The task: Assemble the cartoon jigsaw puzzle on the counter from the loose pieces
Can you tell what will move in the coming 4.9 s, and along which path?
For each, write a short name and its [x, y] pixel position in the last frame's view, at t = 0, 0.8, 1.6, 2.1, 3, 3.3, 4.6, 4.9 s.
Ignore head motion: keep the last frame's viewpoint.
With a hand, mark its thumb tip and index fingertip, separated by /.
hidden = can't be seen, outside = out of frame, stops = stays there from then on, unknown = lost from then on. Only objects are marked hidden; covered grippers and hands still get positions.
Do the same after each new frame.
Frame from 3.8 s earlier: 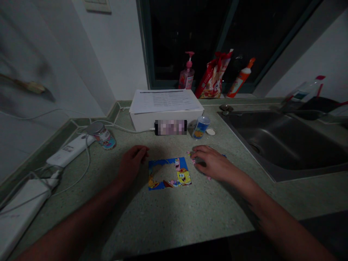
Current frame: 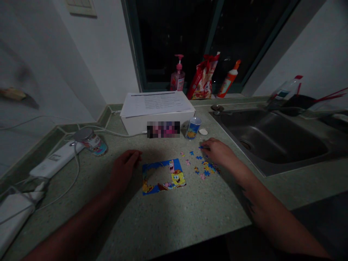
small blue and pink jigsaw piece: [201, 147] [199, 149] [200, 149] [199, 150] [198, 149] [199, 149] [170, 167] [170, 167]
left hand: [140, 152]/[141, 155] [139, 152]/[141, 155] [139, 152]/[142, 155] [140, 152]/[141, 155] [140, 152]/[142, 156] [140, 152]/[141, 156] [165, 177]/[168, 172] [166, 177]/[170, 173]
right hand: [204, 149]/[200, 149] [202, 149]/[196, 149] [201, 151]/[197, 149] [202, 151]/[193, 149] [201, 152]/[195, 149] [200, 151]/[197, 152] [167, 170]/[169, 167] [169, 170]/[169, 168]

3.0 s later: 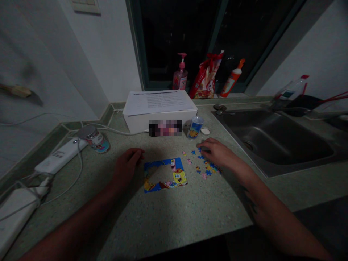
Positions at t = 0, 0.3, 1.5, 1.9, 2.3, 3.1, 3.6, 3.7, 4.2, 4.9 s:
small blue and pink jigsaw piece: [200, 149] [201, 149] [171, 166] [171, 166] [173, 161] [172, 167] stops
left hand: [142, 150]/[144, 154] [142, 151]/[143, 154] [166, 175]/[169, 170] [168, 176]/[172, 172] [164, 170]/[166, 170] [166, 166]/[169, 168] [167, 168]/[169, 170] stops
right hand: [202, 151]/[196, 148] [202, 151]/[199, 151] [169, 169]/[171, 166] [171, 168]/[171, 167] [175, 162]/[172, 162] [176, 170]/[173, 170] stops

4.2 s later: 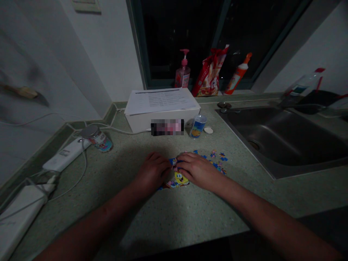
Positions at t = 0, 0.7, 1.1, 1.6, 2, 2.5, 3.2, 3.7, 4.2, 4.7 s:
left hand: [169, 168]/[171, 169] [168, 170]/[172, 170] [164, 165]/[169, 164] [131, 142]/[133, 144] [134, 144]/[136, 145] stops
right hand: [177, 170]/[174, 170] [178, 171]/[174, 169] [179, 169]/[174, 167] [206, 145]/[202, 143] [207, 146]/[204, 143] [207, 147]/[203, 146] [208, 149]/[203, 149] stops

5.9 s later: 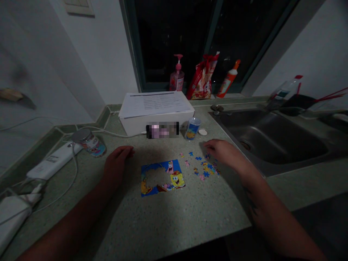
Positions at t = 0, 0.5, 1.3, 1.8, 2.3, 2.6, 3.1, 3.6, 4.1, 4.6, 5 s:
small pink patterned jigsaw piece: [208, 157] [208, 157] [208, 157] [208, 157] [208, 157] [208, 157] [208, 157] [208, 156] [207, 157] [188, 158] [178, 161]
left hand: [131, 148]/[132, 150] [130, 148]/[132, 150] [131, 148]/[132, 149] [130, 148]/[132, 150] [130, 148]/[132, 150] [130, 148]/[132, 150] [130, 148]/[132, 150] [130, 148]/[132, 149] [131, 148]/[132, 149] [132, 148]/[133, 150] [138, 153]/[139, 154]
right hand: [210, 149]/[203, 148] [205, 152]/[198, 153] [210, 158]/[206, 157] [218, 158]/[216, 158] [219, 158]/[214, 159] [214, 156]/[207, 155] [213, 155]/[207, 154] [210, 159]/[207, 159] [209, 159]/[208, 159] [192, 159]/[188, 158] [180, 160]/[179, 159]

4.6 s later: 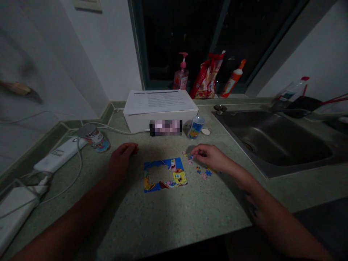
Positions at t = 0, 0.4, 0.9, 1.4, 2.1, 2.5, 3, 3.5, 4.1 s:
small pink patterned jigsaw piece: [191, 157] [182, 158] [168, 160] [165, 163] [174, 160] [169, 168] [168, 169] stops
left hand: [136, 145]/[137, 147] [142, 149]/[142, 150] [154, 163]/[156, 162] [157, 165]/[161, 167] [160, 166]/[163, 168] [161, 167]/[164, 169] [160, 167]/[163, 170] [158, 170]/[161, 170] [159, 171]/[162, 170]
right hand: [194, 158]/[191, 157] [182, 158]/[182, 157] [168, 160]/[169, 158] [165, 163]/[167, 161] [177, 159]/[172, 160] [174, 168]/[170, 169] [174, 171]/[171, 171] stops

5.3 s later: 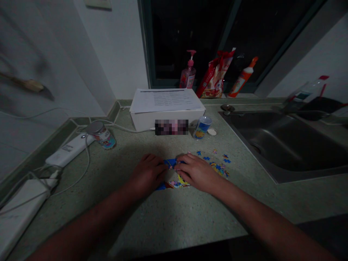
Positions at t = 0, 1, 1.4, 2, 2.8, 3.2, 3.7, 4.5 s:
left hand: [164, 171]/[168, 171] [165, 171]/[169, 170] [163, 168]/[166, 168] [143, 146]/[143, 147] stops
right hand: [178, 172]/[174, 171] [178, 171]/[173, 168] [179, 167]/[174, 164] [208, 142]/[204, 141] [214, 143]/[211, 141] [214, 144]/[210, 143] stops

